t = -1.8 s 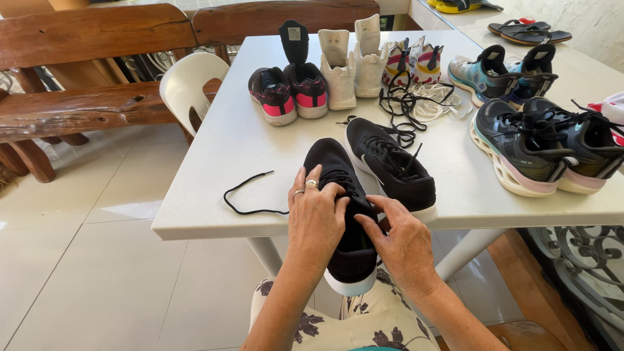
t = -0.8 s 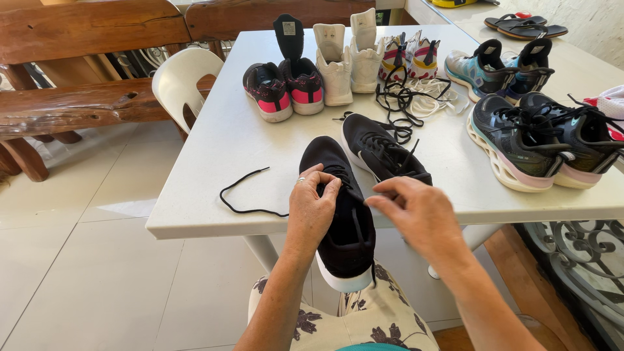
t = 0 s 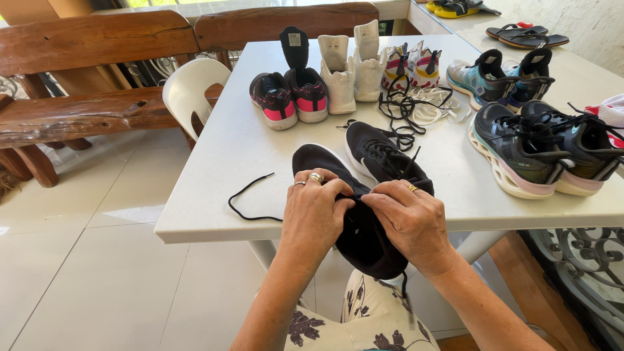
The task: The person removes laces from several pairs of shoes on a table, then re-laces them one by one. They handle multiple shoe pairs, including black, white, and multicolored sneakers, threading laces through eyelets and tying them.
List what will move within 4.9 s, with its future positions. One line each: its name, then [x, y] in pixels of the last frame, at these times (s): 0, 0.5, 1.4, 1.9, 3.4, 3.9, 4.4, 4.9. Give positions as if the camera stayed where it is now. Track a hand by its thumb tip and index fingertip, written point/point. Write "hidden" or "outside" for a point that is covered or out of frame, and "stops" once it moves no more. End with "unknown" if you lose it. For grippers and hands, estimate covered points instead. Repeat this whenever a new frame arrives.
black sneaker with white sole: [351, 210] [354, 207] [363, 219] [357, 217] [361, 229] [363, 228] [357, 235] [343, 202]
black shoelace: [351, 195] [356, 193] [364, 191] [338, 187] [332, 211] [341, 204] [314, 183] [317, 182]
left hand: [348, 201]/[346, 195] [352, 194]/[354, 190] [359, 186]/[360, 187] [323, 166]/[329, 172] [349, 195]/[351, 191] [353, 182]/[353, 180] [257, 78]/[256, 83] [333, 210]/[300, 186]
right hand: [369, 203]/[366, 197] [369, 199]/[369, 193] [375, 203]/[375, 189] [378, 203]/[378, 196] [373, 200]/[372, 192] [380, 204]/[375, 199] [386, 207]/[383, 203] [373, 203]/[373, 193]

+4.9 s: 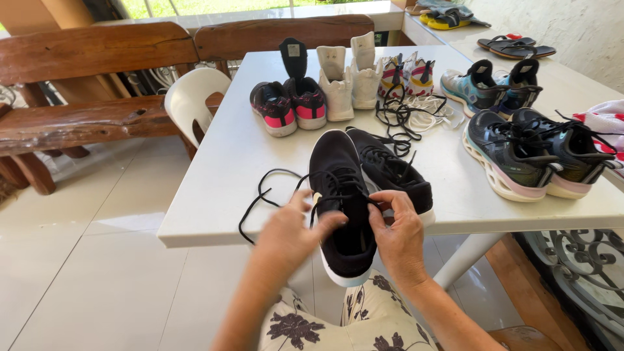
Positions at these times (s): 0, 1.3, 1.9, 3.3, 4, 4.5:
black sneaker with white sole: [341, 205] [332, 214] [328, 202] [312, 206] [329, 203] [337, 208]
black shoelace: [317, 185] [353, 213] [315, 192] [324, 200] [326, 197] [339, 188]
left hand: [332, 212]/[300, 189] [313, 213]/[302, 210] [307, 208]/[292, 193] [288, 210]/[285, 198] [308, 211]/[301, 190] [318, 219]/[322, 193]
right hand: [370, 205]/[370, 195] [406, 192]/[419, 165] [339, 208]/[346, 189] [398, 172]/[388, 176] [334, 202]/[334, 191] [349, 175]/[347, 165]

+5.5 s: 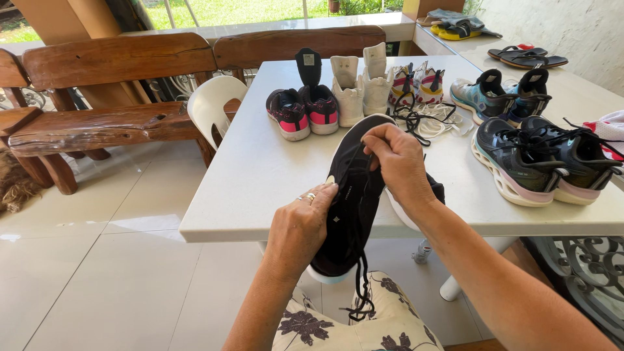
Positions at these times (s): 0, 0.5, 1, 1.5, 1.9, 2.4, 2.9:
black sneaker with white sole: [351, 197] [336, 207] [356, 209] [341, 216] [351, 216] [333, 207] [328, 211]
black shoelace: [359, 171] [339, 183] [356, 156] [340, 188] [345, 167] [365, 167] [321, 189]
left hand: [319, 201]/[330, 187] [317, 200]/[328, 187] [323, 202]/[333, 195] [321, 200]/[331, 191] [318, 204]/[336, 198] [303, 192]/[306, 189] [307, 211]/[300, 208]
right hand: [365, 143]/[362, 145] [348, 189]/[337, 179] [369, 102]/[366, 107] [348, 192]/[338, 187] [348, 88]/[351, 93] [458, 88]/[453, 89] [348, 224]/[361, 193]

